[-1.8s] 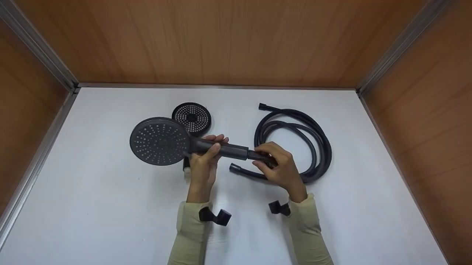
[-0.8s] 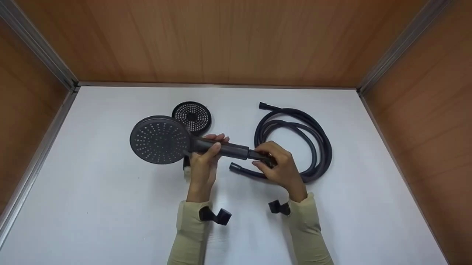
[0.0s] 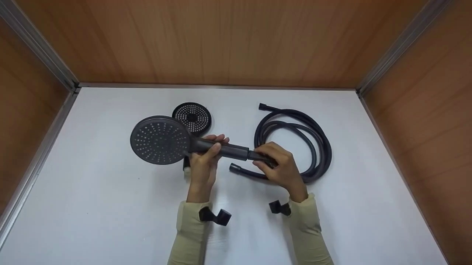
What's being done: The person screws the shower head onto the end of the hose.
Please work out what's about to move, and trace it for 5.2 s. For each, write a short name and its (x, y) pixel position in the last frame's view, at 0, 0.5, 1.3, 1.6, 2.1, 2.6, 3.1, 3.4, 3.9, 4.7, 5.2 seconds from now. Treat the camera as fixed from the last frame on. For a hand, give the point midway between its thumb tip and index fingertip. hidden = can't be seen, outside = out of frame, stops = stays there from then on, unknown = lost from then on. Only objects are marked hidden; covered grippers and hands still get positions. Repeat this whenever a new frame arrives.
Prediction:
gray shower head: (182, 143) (182, 143) (182, 142) (182, 142) (182, 143) (181, 142) (182, 143) (182, 142) (182, 143) (187, 145) (198, 134)
left hand: (215, 140) (215, 140) (215, 140) (215, 140) (215, 140) (215, 140) (215, 141) (215, 140) (214, 140) (217, 141) (224, 137)

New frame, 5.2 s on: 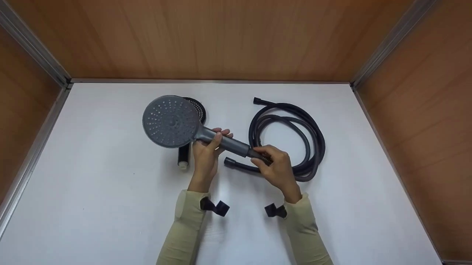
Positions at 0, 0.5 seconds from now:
gray shower head: (191, 129) (203, 112)
left hand: (217, 131) (221, 121)

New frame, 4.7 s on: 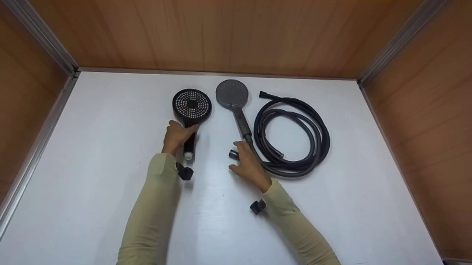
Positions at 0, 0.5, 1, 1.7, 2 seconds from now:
left hand: (181, 125) (187, 131) (193, 135) (202, 134) (202, 130)

